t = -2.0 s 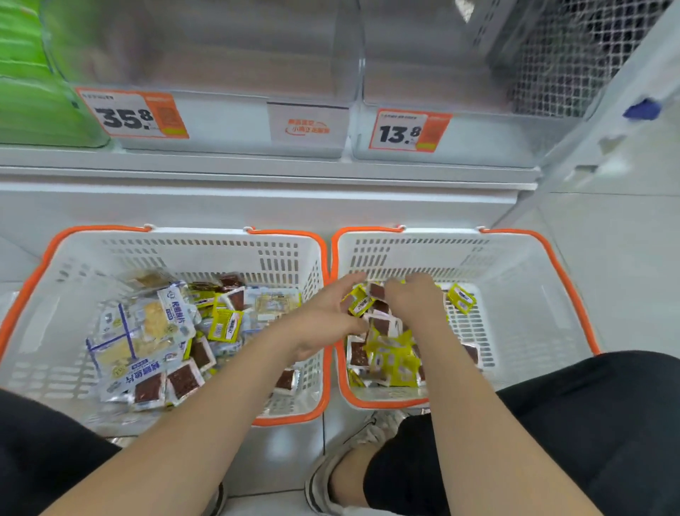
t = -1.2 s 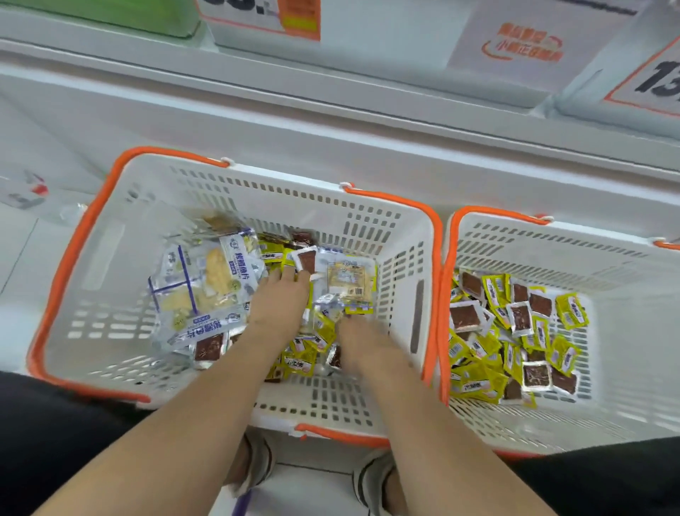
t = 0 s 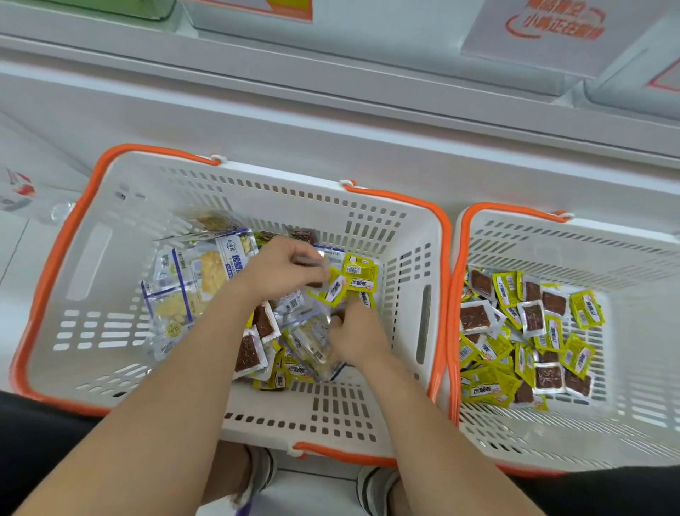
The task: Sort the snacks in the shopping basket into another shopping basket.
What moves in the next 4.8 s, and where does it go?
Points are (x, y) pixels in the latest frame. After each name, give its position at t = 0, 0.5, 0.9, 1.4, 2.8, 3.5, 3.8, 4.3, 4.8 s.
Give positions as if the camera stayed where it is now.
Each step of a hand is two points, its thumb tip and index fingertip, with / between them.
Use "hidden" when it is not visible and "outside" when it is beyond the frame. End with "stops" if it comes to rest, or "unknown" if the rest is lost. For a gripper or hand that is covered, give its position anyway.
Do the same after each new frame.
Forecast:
bunch of yellow and brown snack packets: (345, 283) (332, 276) (336, 293) (331, 289) (499, 375) hidden hidden hidden hidden
clear and blue fish snack pouch: (221, 266) (221, 266) (221, 266) (221, 266) (221, 266) (243, 270) (303, 285) (330, 275) (341, 283)
left hand: (327, 274)/(327, 273) (316, 273)/(308, 266) (328, 292)/(323, 272) (328, 284)/(309, 291) (438, 291)/(448, 297) (244, 287)/(206, 274) (250, 295)/(271, 292) (302, 303)/(290, 322) (281, 367)/(293, 296)
right hand: (339, 318)/(341, 315) (360, 307)/(360, 264) (353, 317)/(356, 274) (353, 311)/(347, 301) (521, 282)/(505, 275) (266, 306)/(294, 272) (273, 317)/(324, 274) (332, 264)/(369, 266) (315, 328)/(319, 319)

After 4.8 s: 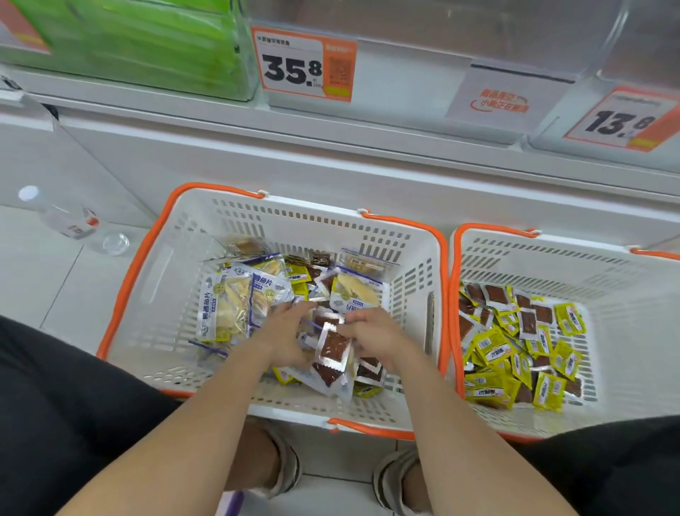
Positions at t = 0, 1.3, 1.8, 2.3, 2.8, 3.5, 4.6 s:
small bunch of brown snack packets: hidden hidden hidden (371, 347) (353, 370) (346, 365) (357, 342)
left hand: (309, 367)/(316, 306) (311, 326)/(311, 314) (287, 334)/(319, 318) (312, 302)/(301, 280) (345, 328)/(330, 275) (329, 345)/(329, 310) (317, 350)/(320, 340)
right hand: (337, 330)/(340, 324) (336, 371)/(339, 359) (366, 352)/(367, 312) (374, 289)/(380, 266) (365, 369)/(361, 340) (347, 388)/(328, 338) (352, 349)/(358, 315)

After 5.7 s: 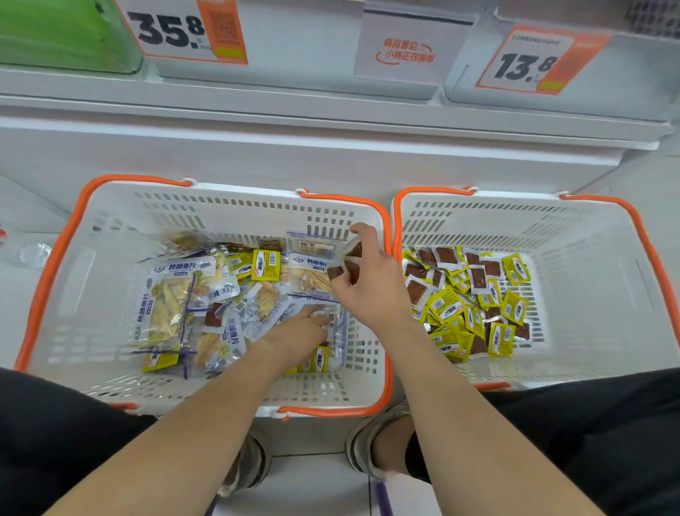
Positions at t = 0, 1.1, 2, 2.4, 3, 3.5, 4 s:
bunch of yellow and brown snack packets: hidden hidden hidden (215, 267) (215, 267) (243, 257) (244, 261)
clear and blue fish snack pouch: (163, 312) (163, 312) (253, 276) (299, 310) hidden hidden hidden
left hand: (303, 343)/(315, 339) (387, 260)/(400, 254) (246, 289)/(234, 256) (259, 289)/(256, 276) (223, 324)/(214, 295) (229, 282)/(241, 262) (242, 286)/(229, 258)
right hand: (349, 274)/(352, 229) (476, 240)/(462, 245) (252, 261)/(269, 264) (312, 275)/(309, 266) (280, 286)/(265, 256) (278, 276)/(272, 258) (272, 261)/(267, 253)

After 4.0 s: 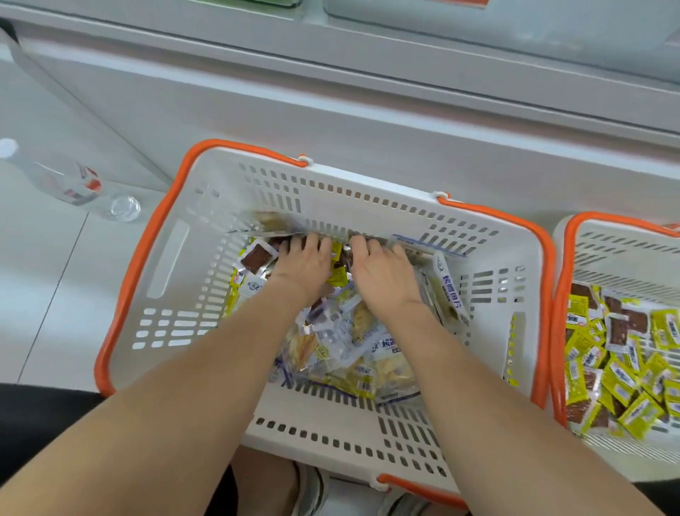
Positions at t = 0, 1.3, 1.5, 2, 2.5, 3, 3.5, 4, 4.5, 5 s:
bunch of yellow and brown snack packets: (339, 262) (301, 263) (295, 262) (303, 273) (322, 290) (381, 299) (419, 334) outside outside hidden
left hand: (327, 285)/(318, 251) (289, 270)/(267, 251) (295, 267)/(267, 235) (304, 293)/(289, 257) (316, 323)/(325, 258) (388, 306)/(378, 265) (436, 334)/(407, 325) outside (465, 332)/(476, 328) (337, 387)/(350, 337)
right hand: (369, 265)/(363, 255) (306, 281)/(326, 241) (310, 283)/(322, 238) (311, 311)/(321, 259) (332, 325)/(326, 281) (406, 310)/(402, 307) (411, 355)/(409, 330) outside/(669, 331) (620, 334)/(593, 322) (370, 401)/(389, 327)

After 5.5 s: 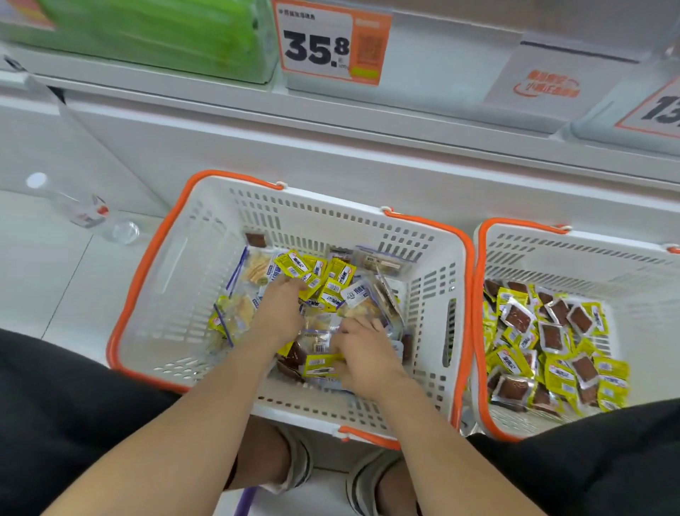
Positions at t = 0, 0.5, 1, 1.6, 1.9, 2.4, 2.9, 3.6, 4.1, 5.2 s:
bunch of yellow and brown snack packets: (316, 277) (318, 276) (323, 282) (319, 288) (318, 269) (323, 276) (323, 282) (315, 293) (311, 257) (356, 286)
left hand: (287, 313)/(303, 286) (313, 295)/(307, 276) (312, 304)/(314, 260) (297, 304)/(303, 292) (302, 255)/(290, 258) (323, 266)/(310, 257) (326, 285)/(318, 250) (315, 306)/(317, 286) (316, 269)/(312, 248) (302, 300)/(317, 274)
right hand: (339, 364)/(332, 353) (341, 283)/(335, 267) (343, 294)/(335, 248) (346, 305)/(335, 258) (328, 303)/(347, 257) (322, 305)/(343, 266) (326, 301)/(332, 269) (314, 309)/(325, 291) (305, 282)/(304, 256) (359, 293)/(368, 278)

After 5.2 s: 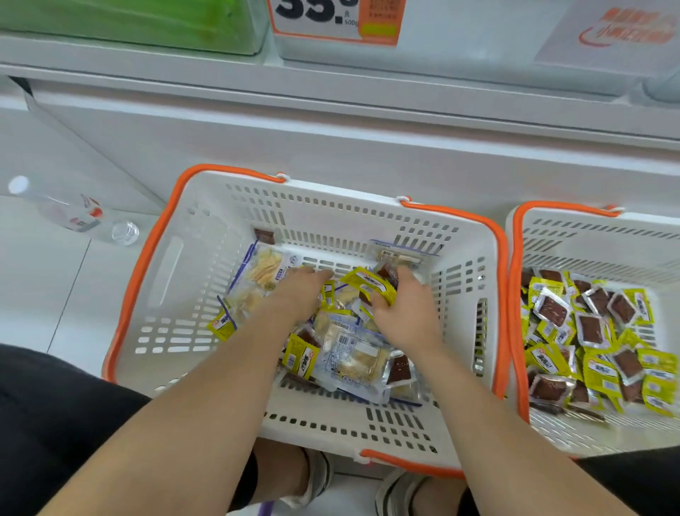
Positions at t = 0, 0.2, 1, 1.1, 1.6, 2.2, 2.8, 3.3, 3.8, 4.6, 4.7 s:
bunch of yellow and brown snack packets: (373, 284) (375, 278) (390, 276) (389, 279) (390, 271) (306, 328) (299, 332) (339, 315) (527, 254) (592, 337) (592, 337)
left hand: (314, 300)/(329, 270) (317, 306)/(330, 283) (325, 337)/(337, 300) (328, 333)/(342, 300) (311, 299)/(311, 284) (274, 342)/(237, 310) (272, 318)/(270, 323) (322, 318)/(341, 330) (542, 264)/(565, 273) (318, 384)/(307, 314) (309, 389)/(294, 316)
right hand: (376, 292)/(385, 274) (374, 287)/(382, 274) (391, 287)/(398, 271) (389, 291)/(397, 274) (389, 287)/(398, 268) (316, 349)/(335, 344) (300, 331)/(318, 321) (331, 317)/(338, 308) (560, 278)/(557, 258) (367, 407)/(367, 347) (382, 392)/(372, 333)

